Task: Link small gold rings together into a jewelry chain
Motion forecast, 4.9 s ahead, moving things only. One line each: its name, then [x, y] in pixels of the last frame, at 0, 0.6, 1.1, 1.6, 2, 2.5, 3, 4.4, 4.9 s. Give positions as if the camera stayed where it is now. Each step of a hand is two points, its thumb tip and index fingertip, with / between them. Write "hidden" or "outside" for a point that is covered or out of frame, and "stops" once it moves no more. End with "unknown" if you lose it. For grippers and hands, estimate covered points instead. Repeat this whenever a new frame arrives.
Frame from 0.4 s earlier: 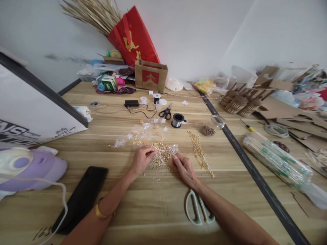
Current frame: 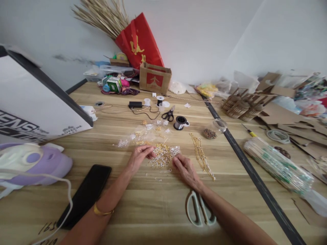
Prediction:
left hand: [155, 148]/[156, 148] [126, 138]/[127, 139] [138, 140]/[133, 129] [163, 157]/[163, 149] [161, 154]/[161, 155] [158, 154]/[158, 154] [160, 154]/[162, 152] [166, 162]/[165, 165] [165, 163]/[163, 162]
right hand: [174, 158]/[176, 168] [163, 155]/[163, 157] [165, 153]/[163, 154] [162, 153]/[162, 156] [162, 151]/[163, 154] [163, 151]/[165, 153] [162, 155]/[161, 154] [172, 164]/[169, 164] [173, 162]/[170, 162]

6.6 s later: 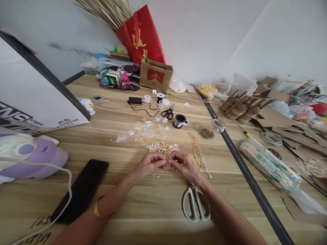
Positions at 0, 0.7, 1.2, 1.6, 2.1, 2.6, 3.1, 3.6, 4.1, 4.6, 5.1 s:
left hand: [167, 162]/[167, 165] [167, 162]/[167, 167] [163, 168]/[164, 170] [163, 168]/[160, 171] [161, 167]/[159, 172] [159, 166]/[156, 172] [158, 166]/[154, 171] [155, 166]/[154, 171] [153, 166]/[153, 171] [156, 163]/[154, 168] [161, 162]/[153, 169]
right hand: [168, 161]/[168, 163] [172, 162]/[171, 164] [187, 161]/[187, 165] [183, 172]/[178, 174] [179, 164]/[178, 165] [175, 170]/[176, 173] [169, 173]/[168, 176] [170, 167]/[169, 170] [164, 155]/[163, 157] [177, 157]/[178, 159] [187, 158]/[188, 162]

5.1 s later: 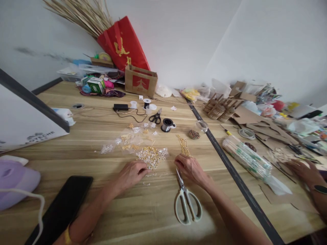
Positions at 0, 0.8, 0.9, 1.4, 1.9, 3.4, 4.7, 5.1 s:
left hand: [150, 169]/[142, 177] [150, 169]/[144, 176] [149, 169]/[143, 177] [151, 166]/[152, 168] [157, 170]/[156, 172] [155, 166]/[155, 167] [147, 158]/[150, 161] [146, 157]/[149, 159]
right hand: [176, 162]/[177, 165] [172, 141]/[171, 142] [173, 143]/[171, 145] [167, 161]/[163, 163] [165, 168]/[164, 171] [165, 170]/[164, 172] [171, 165]/[171, 169] [177, 163]/[176, 166]

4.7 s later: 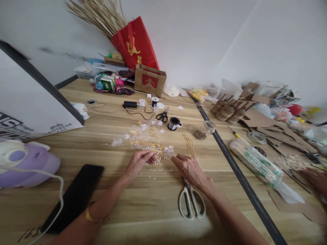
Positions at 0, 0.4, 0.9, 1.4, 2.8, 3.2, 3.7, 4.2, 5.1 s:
short gold jewelry chain piece: [157, 171] [157, 171] [157, 171] [157, 171] [162, 170] [165, 170] [168, 169] [166, 169] [163, 168]
left hand: [155, 153]/[157, 156] [154, 151]/[155, 154] [152, 152]/[153, 154] [151, 154]/[151, 156] [167, 157]/[166, 161] [170, 159]/[170, 162] [168, 164]/[169, 166] [162, 168]/[164, 171] [159, 167]/[162, 169]
right hand: [177, 162]/[176, 165] [182, 160]/[181, 164] [185, 155]/[184, 159] [187, 161]/[186, 151] [167, 160]/[166, 160] [172, 161]/[171, 163] [172, 165]/[172, 167] [176, 161]/[173, 163] [168, 171]/[168, 174]

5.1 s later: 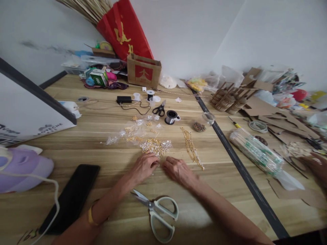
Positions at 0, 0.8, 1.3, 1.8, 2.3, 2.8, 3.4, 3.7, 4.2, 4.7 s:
left hand: [156, 163]/[159, 165] [161, 165]/[163, 165] [163, 166]/[162, 168] [166, 168]/[162, 167] [165, 165]/[163, 166] stops
right hand: [166, 166]/[166, 170] [164, 164]/[165, 166] [164, 164]/[166, 167] [165, 164]/[166, 165] [165, 164]/[166, 165] [166, 163]/[166, 166] [166, 163]/[166, 166] [166, 162]/[166, 165] [166, 164]/[166, 165] [165, 168]/[161, 165]

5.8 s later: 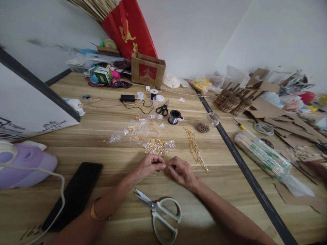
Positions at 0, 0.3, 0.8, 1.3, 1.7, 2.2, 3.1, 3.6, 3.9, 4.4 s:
short gold jewelry chain piece: [166, 165] [162, 159] [162, 160] stops
left hand: [168, 167]/[164, 168] [162, 158]/[161, 159] [163, 158]/[161, 159] [163, 159]/[161, 160] stops
right hand: [169, 168]/[167, 168] [169, 167]/[165, 159] [171, 160]/[166, 155] [170, 160]/[168, 155] [170, 160]/[166, 158] [168, 163]/[166, 160] [169, 162]/[169, 164] [170, 163]/[170, 167] [169, 164]/[170, 167] [168, 167]/[169, 170]

